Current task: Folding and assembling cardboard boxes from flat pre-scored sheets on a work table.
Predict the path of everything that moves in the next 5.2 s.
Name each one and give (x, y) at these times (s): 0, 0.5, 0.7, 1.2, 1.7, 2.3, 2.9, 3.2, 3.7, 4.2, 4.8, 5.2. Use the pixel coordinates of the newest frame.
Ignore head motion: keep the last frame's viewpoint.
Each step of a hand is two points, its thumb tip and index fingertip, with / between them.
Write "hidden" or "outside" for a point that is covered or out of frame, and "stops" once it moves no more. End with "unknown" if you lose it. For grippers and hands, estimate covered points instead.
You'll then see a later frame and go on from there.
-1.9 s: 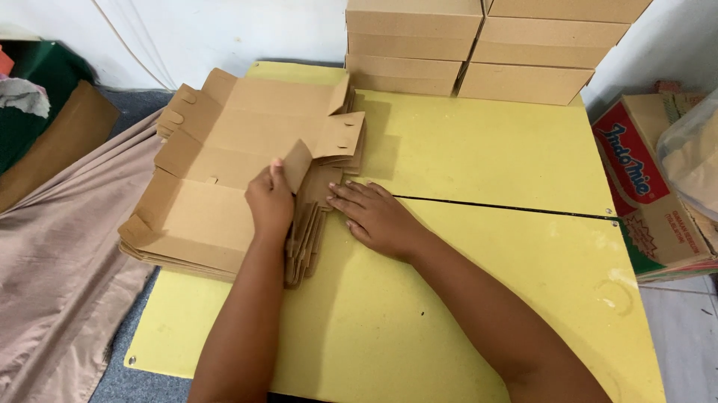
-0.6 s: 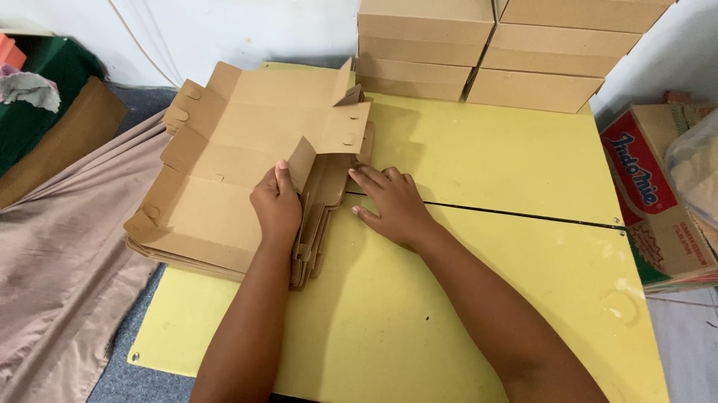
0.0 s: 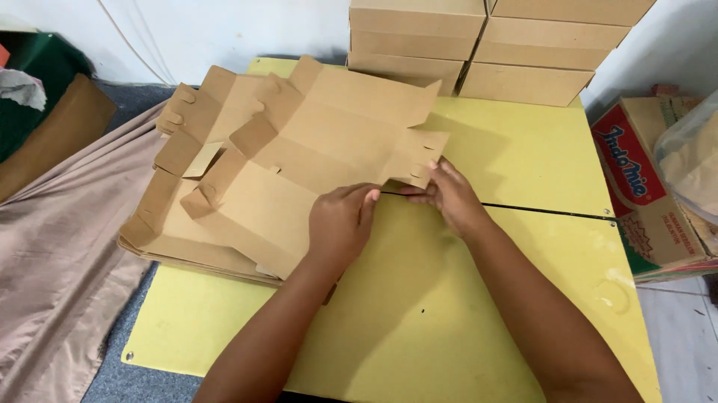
flat brown cardboard box blank: (314, 162) (447, 215) (460, 229) (474, 198) (477, 192) (480, 184) (479, 183) (477, 183) (478, 183) (480, 183) (484, 174) (487, 206)
left hand: (375, 195)/(380, 192) (416, 213)/(413, 193) (454, 289)/(446, 236) (460, 290)/(465, 230) (444, 244)/(450, 216) (422, 267)/(417, 259) (431, 254)/(397, 250) (426, 259)/(408, 250) (435, 264)/(431, 256) (447, 272)/(438, 250) (461, 244)/(441, 239) (465, 242)/(438, 238)
right hand: (431, 161)/(423, 152) (537, 188)/(530, 188) (566, 184)/(566, 178) (451, 258)/(454, 219) (470, 319)/(464, 240) (519, 285)/(522, 283) (528, 272)/(546, 285) (524, 270)/(537, 271) (503, 266)/(494, 264) (483, 276)/(487, 260) (500, 244)/(507, 249) (504, 235)/(513, 251)

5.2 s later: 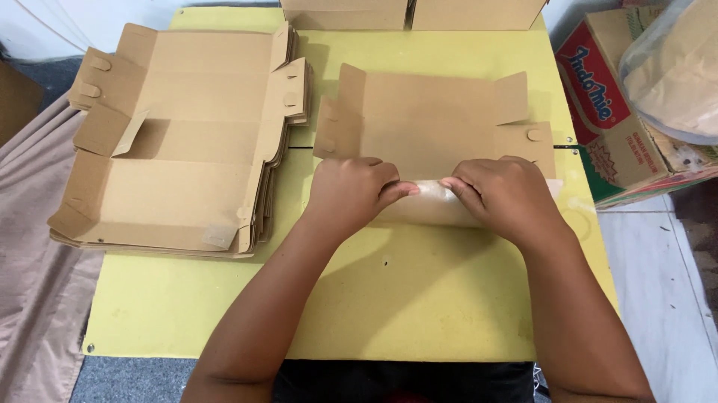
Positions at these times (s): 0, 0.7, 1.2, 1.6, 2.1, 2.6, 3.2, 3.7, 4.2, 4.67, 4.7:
flat brown cardboard box blank: (432, 148) (431, 142) (429, 147) (427, 149) (429, 147) (425, 135) (422, 134) (414, 140) (418, 138) stops
left hand: (411, 189)/(385, 188) (396, 154)/(376, 158) (382, 167)/(363, 161) (381, 175)/(360, 145) (419, 199)/(421, 160) (407, 173)/(405, 141) (421, 205)/(415, 153) (407, 219)/(405, 169) (416, 243)/(382, 162) (395, 203)/(377, 160) (391, 198)/(374, 159)
right hand: (452, 176)/(463, 192) (445, 153)/(457, 168) (445, 157)/(456, 165) (439, 164)/(452, 145) (439, 157)/(445, 133) (446, 163)/(451, 136) (441, 169)/(433, 145) (463, 158)/(474, 130) (388, 161)/(396, 125) (476, 154)/(494, 125) (476, 154)/(494, 125)

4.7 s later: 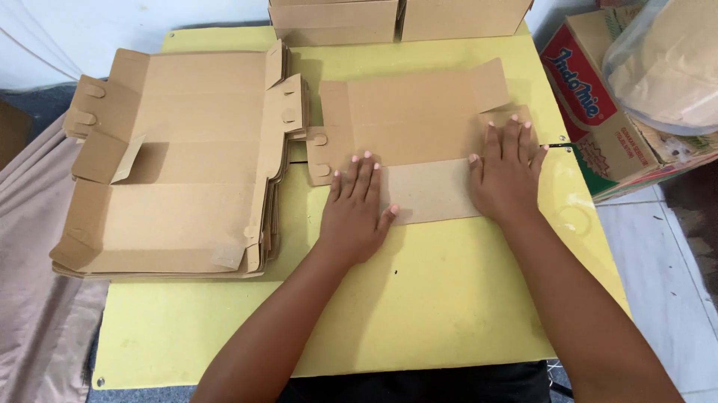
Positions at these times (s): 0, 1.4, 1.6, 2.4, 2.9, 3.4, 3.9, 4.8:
flat brown cardboard box blank: (420, 144) (426, 141) (423, 144) (429, 147) (426, 149) (428, 146) (436, 147) (458, 145)
left hand: (397, 206)/(377, 169) (395, 215)/(381, 166) (394, 215)/(379, 166) (385, 215)/(381, 166) (407, 220)/(381, 167) (423, 221)/(403, 167) (428, 229)/(412, 169) (398, 181)/(386, 164)
right hand: (475, 158)/(491, 129) (386, 168)/(384, 134) (408, 163)/(412, 130) (374, 216)/(381, 162) (469, 196)/(481, 151) (422, 214)/(424, 167) (433, 209)/(437, 162) (439, 194)/(455, 186)

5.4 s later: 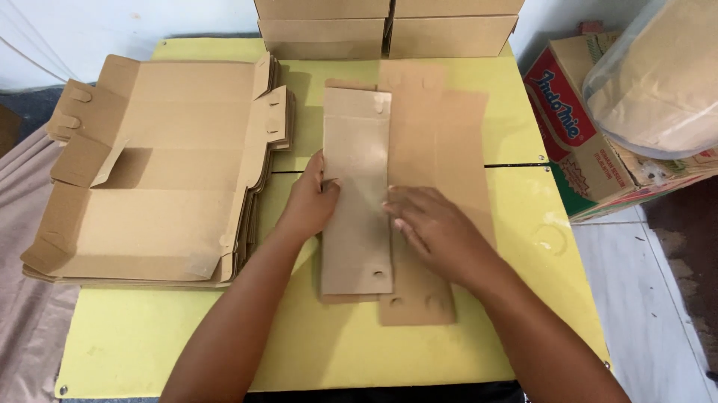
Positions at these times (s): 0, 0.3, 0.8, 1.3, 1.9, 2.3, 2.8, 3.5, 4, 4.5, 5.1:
flat brown cardboard box blank: (402, 195) (407, 220) (416, 200) (419, 204) (419, 186) (414, 182) (409, 168) (409, 154) stops
left hand: (335, 182)/(329, 150) (356, 174)/(361, 141) (400, 205)/(396, 179) (393, 219)/(396, 185) (395, 270)/(396, 218) (385, 241)/(381, 197) (368, 276)/(375, 223) (348, 205)/(336, 186) (384, 217)/(389, 187) (399, 187)/(377, 146) (403, 197)/(375, 149)
right hand: (400, 221)/(384, 210) (430, 209)/(408, 188) (417, 206)/(415, 178) (451, 197)/(453, 190) (434, 199)/(437, 163) (425, 280)/(413, 202) (441, 256)/(430, 230) (482, 193)/(499, 177) (437, 197)/(427, 171) (421, 203)/(429, 168) (423, 151)/(434, 125)

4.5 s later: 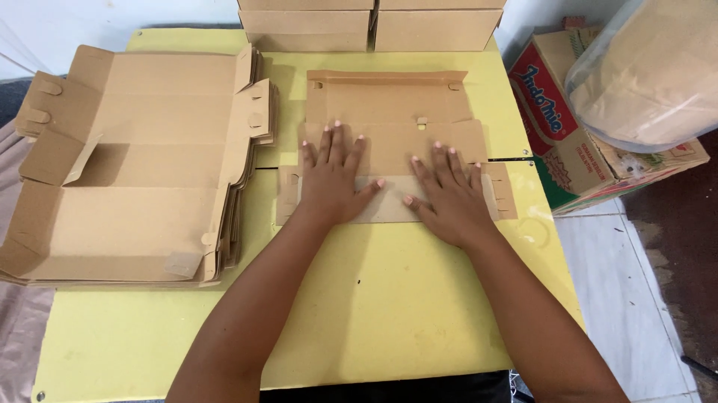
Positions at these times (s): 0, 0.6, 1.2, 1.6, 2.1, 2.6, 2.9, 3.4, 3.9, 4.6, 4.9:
flat brown cardboard box blank: (393, 148) (389, 147) (390, 150) (392, 155) (393, 155) (393, 158) (386, 162) (389, 142) (391, 141) (408, 146) (395, 146)
left hand: (383, 181)/(361, 140) (387, 191)/(360, 142) (388, 192)/(364, 145) (372, 179)/(362, 148) (358, 185)/(356, 156) (417, 241)/(406, 178) (403, 241)/(399, 188) (387, 201)/(386, 192) (378, 196)/(379, 186) (381, 203)/(384, 197) (369, 198)/(368, 191)
right hand: (405, 197)/(413, 161) (408, 144)/(418, 118) (392, 183)/(402, 148) (437, 166)/(463, 140) (425, 182)/(442, 152) (413, 197)/(429, 160) (402, 241)/(398, 190) (415, 202)/(419, 189) (406, 199)/(405, 190) (399, 211)/(393, 196) (434, 198)/(431, 188)

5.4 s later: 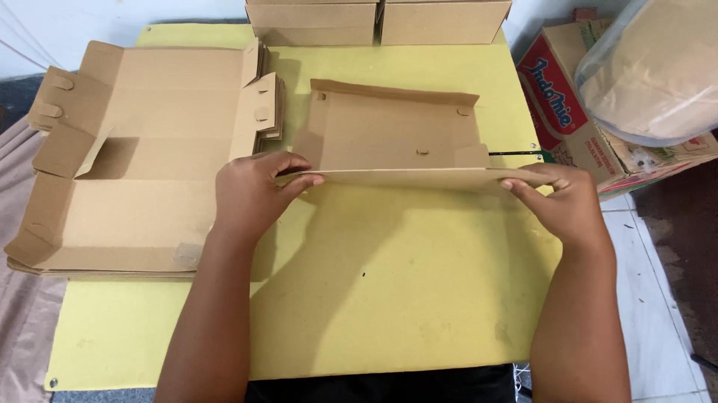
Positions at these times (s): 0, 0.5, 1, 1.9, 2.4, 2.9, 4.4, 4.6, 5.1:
flat brown cardboard box blank: (397, 141) (393, 158) (389, 158) (389, 156) (393, 161) (393, 166) (398, 160) (399, 154) (396, 165)
left hand: (319, 175)/(303, 170) (323, 158)/(308, 147) (383, 207)/(370, 165) (388, 205)/(371, 169) (391, 197)/(388, 186) (378, 213)/(369, 175) (390, 166)/(379, 133) (391, 155)/(380, 127) (406, 209)/(404, 168)
right hand: (507, 182)/(506, 176) (495, 162)/(502, 160) (475, 168)/(492, 133) (416, 199)/(401, 178) (405, 195)/(395, 181) (405, 209)/(407, 179) (420, 178)/(430, 141) (422, 178)/(431, 141) (418, 174)/(436, 138)

